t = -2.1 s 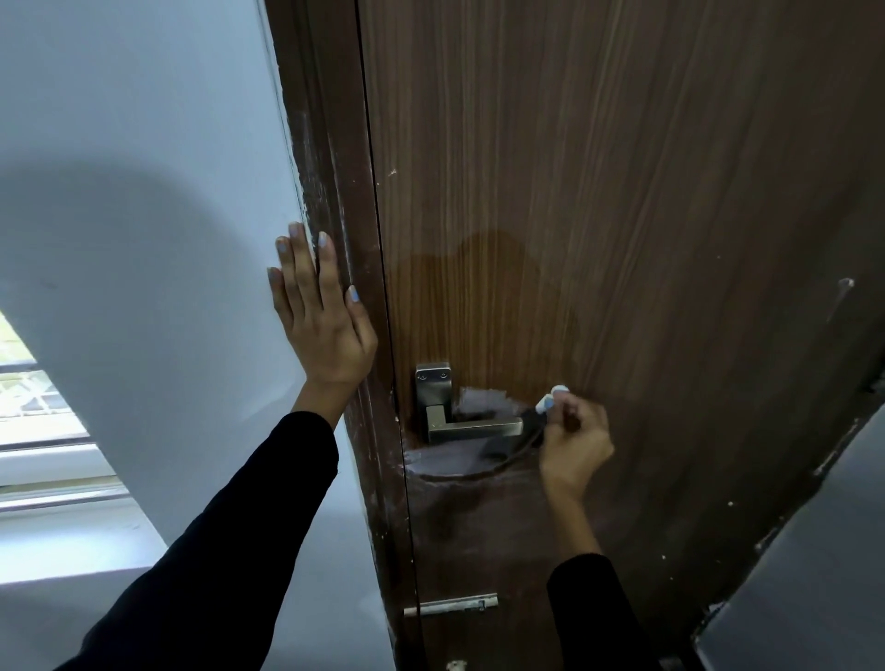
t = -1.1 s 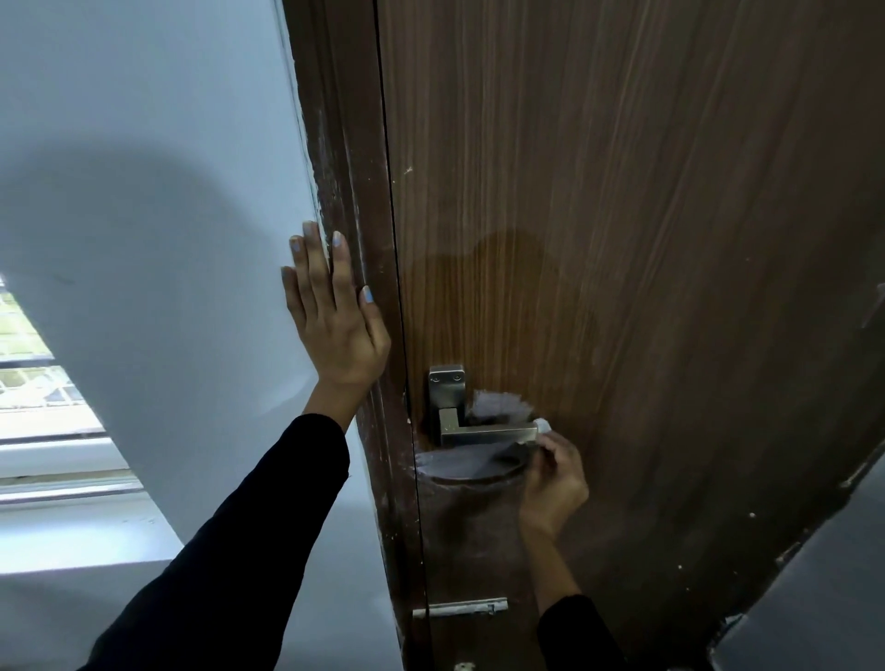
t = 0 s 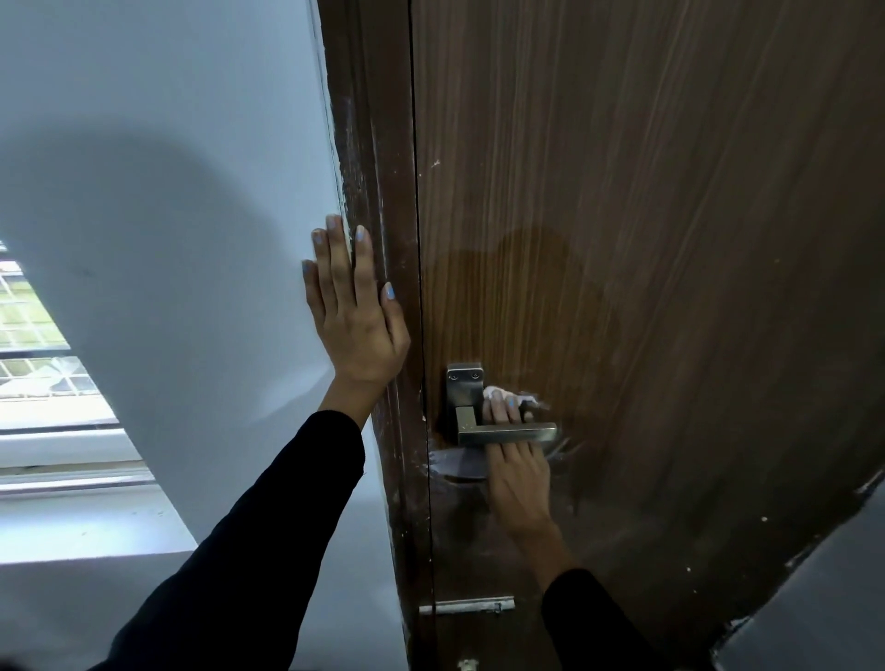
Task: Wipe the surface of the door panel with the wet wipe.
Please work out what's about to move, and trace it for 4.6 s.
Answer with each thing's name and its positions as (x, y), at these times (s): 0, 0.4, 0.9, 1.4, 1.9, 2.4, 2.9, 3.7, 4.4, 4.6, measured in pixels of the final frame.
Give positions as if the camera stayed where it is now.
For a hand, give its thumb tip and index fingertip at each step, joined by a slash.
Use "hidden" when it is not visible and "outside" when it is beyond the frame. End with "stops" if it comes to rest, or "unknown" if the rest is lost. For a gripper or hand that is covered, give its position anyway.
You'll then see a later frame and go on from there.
crumpled white wet wipe: (506, 398) (513, 413) (513, 412) (567, 431) (575, 467) (512, 457) (449, 456) (454, 454) (458, 465) (450, 456)
left hand: (383, 276)/(354, 224) (384, 275)/(355, 224) (382, 276)/(353, 226) (382, 274)/(354, 227) (381, 273)/(352, 227) (381, 277)/(353, 229) (388, 340)/(359, 294) (379, 385)/(363, 333) (384, 390)/(366, 340) (388, 382)/(369, 340)
right hand: (486, 455)/(489, 396) (483, 500)/(496, 431) (487, 503)/(498, 431) (508, 494)/(559, 434) (524, 492)/(583, 457) (458, 505)/(504, 440) (402, 533)/(440, 453) (404, 520)/(442, 451) (408, 529)/(454, 465) (400, 521)/(441, 455)

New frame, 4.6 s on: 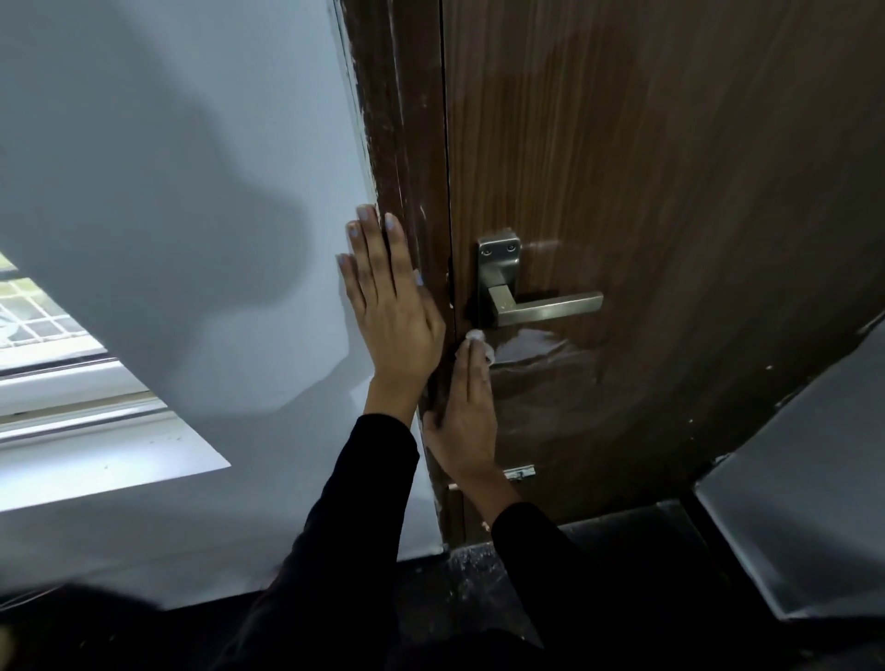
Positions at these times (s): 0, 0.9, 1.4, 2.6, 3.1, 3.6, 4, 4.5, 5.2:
crumpled white wet wipe: (478, 343) (502, 371) (495, 378) (543, 368) (576, 345) (572, 339) (544, 340) (583, 339) (484, 354)
left hand: (411, 266)/(384, 217) (397, 187)/(356, 141) (399, 189)/(361, 144) (399, 189)/(359, 144) stops
right hand: (435, 412)/(470, 343) (430, 401)/(502, 364) (432, 378)/(492, 366) (470, 389)/(550, 355) (493, 368)/(574, 339) (499, 380)/(581, 331) (470, 386)/(547, 330) (510, 382)/(589, 327) (457, 436)/(478, 354)

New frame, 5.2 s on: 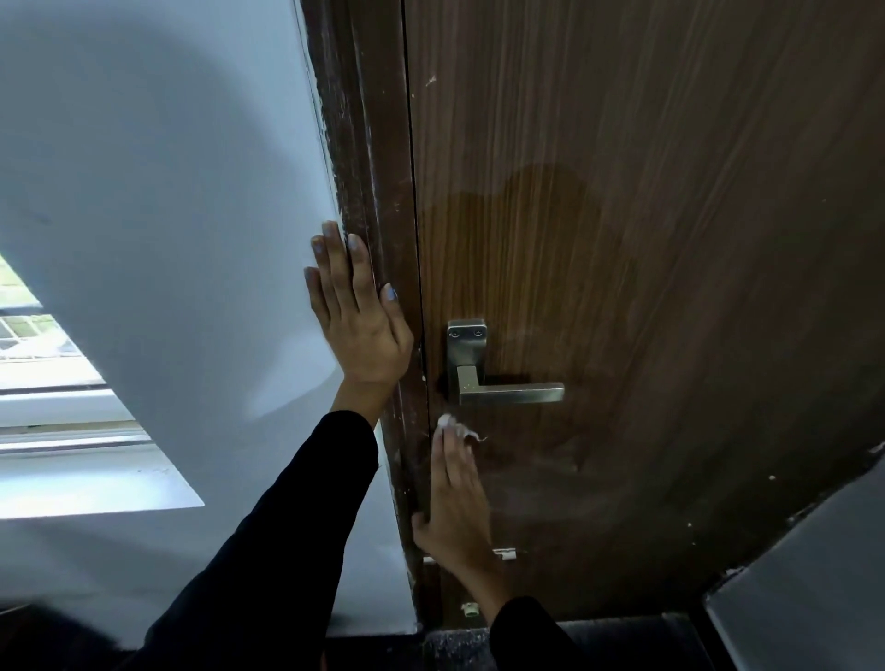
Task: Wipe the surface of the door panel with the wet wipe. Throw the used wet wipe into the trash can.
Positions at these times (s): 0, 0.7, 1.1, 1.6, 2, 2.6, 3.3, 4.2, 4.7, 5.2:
crumpled white wet wipe: (456, 427) (440, 426) (416, 381) (412, 364) (403, 217) (446, 289) (508, 291) (483, 392) (528, 394) (450, 407)
left hand: (375, 275)/(339, 232) (370, 281)/(339, 239) (355, 291)/(340, 240) (340, 299)/(345, 243) (364, 274)/(326, 222) (369, 251)/(324, 195) (371, 259)/(332, 206) (374, 306)/(344, 253) (376, 312)/(347, 260) (374, 315)/(352, 260)
right hand: (420, 508)/(449, 427) (447, 500)/(434, 426) (404, 453)/(400, 380) (391, 443)/(396, 359) (393, 306)/(382, 210) (448, 327)/(446, 301) (517, 305)/(505, 291) (488, 399)/(476, 381) (531, 407)/(530, 383) (451, 416)/(465, 406)

